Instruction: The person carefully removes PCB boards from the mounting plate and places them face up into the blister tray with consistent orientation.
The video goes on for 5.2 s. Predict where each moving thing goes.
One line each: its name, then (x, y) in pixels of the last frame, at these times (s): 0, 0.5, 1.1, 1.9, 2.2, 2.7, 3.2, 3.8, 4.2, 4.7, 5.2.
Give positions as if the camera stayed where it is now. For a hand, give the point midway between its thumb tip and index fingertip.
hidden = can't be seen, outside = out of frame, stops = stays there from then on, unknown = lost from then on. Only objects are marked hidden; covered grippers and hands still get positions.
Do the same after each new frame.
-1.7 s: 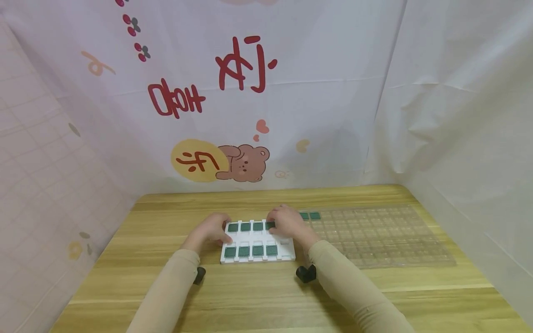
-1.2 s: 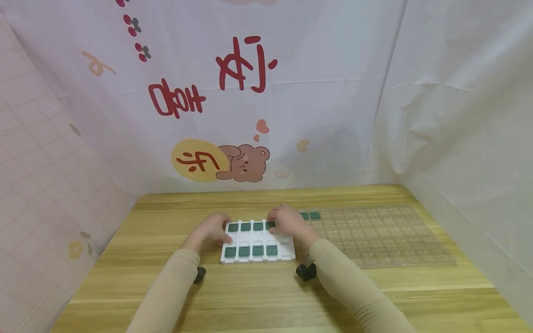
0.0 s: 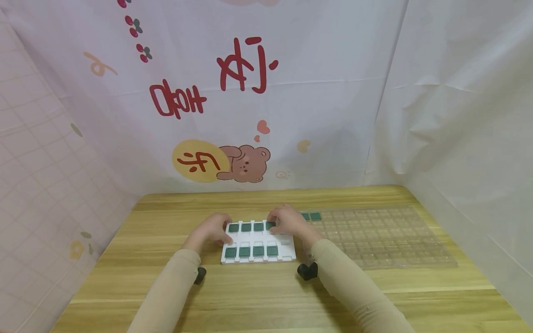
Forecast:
small green square PCB: (271, 225) (272, 223) (273, 218) (286, 216) (295, 217) (307, 213) (321, 209) (325, 208) stops
right hand: (270, 228) (271, 224) (273, 221) (286, 219) (295, 219) (307, 216) (321, 211) (326, 209) (329, 209) (330, 211) (328, 214)

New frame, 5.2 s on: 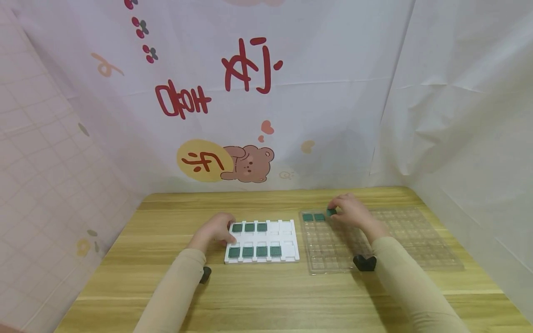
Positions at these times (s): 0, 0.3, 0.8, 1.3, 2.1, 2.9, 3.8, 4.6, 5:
right hand: (332, 214) (332, 216) (332, 216) (331, 216) (331, 216) (331, 215) (330, 213) (321, 215) (308, 222)

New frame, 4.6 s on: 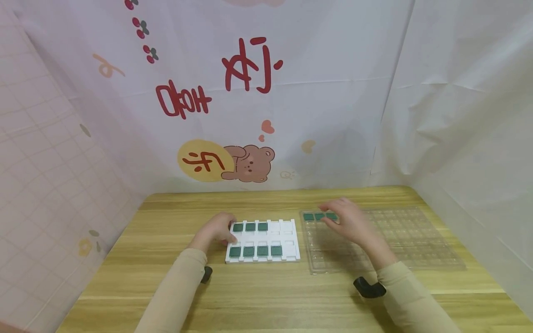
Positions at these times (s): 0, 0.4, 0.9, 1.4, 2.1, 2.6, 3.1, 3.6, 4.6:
right hand: (322, 215) (309, 222) (293, 232) (282, 237) (274, 247) (275, 252) stops

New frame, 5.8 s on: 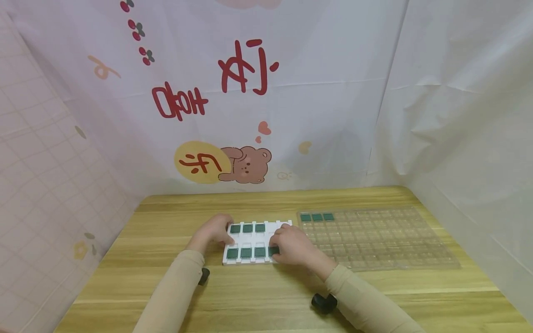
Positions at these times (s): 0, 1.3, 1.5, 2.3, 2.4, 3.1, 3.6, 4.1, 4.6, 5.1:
small green square PCB: (274, 251) (273, 242) (272, 240) (281, 229) (284, 229) (299, 224) (305, 221) (308, 222) stops
right hand: (274, 254) (272, 245) (271, 242) (280, 232) (283, 231) (299, 225) (305, 222) (307, 225) stops

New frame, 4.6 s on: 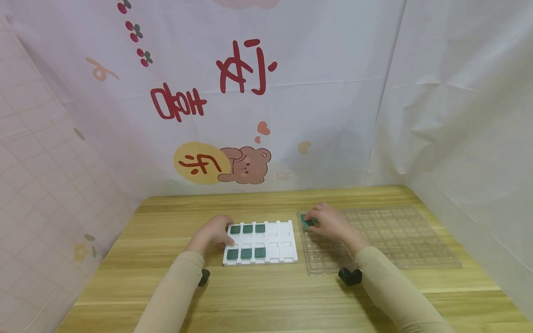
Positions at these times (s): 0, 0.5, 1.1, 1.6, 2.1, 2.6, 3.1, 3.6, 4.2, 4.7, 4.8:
right hand: (308, 227) (308, 228) (308, 228) (308, 227) (308, 227) (304, 221) (294, 220) (281, 220) (269, 221) (264, 225) (263, 225)

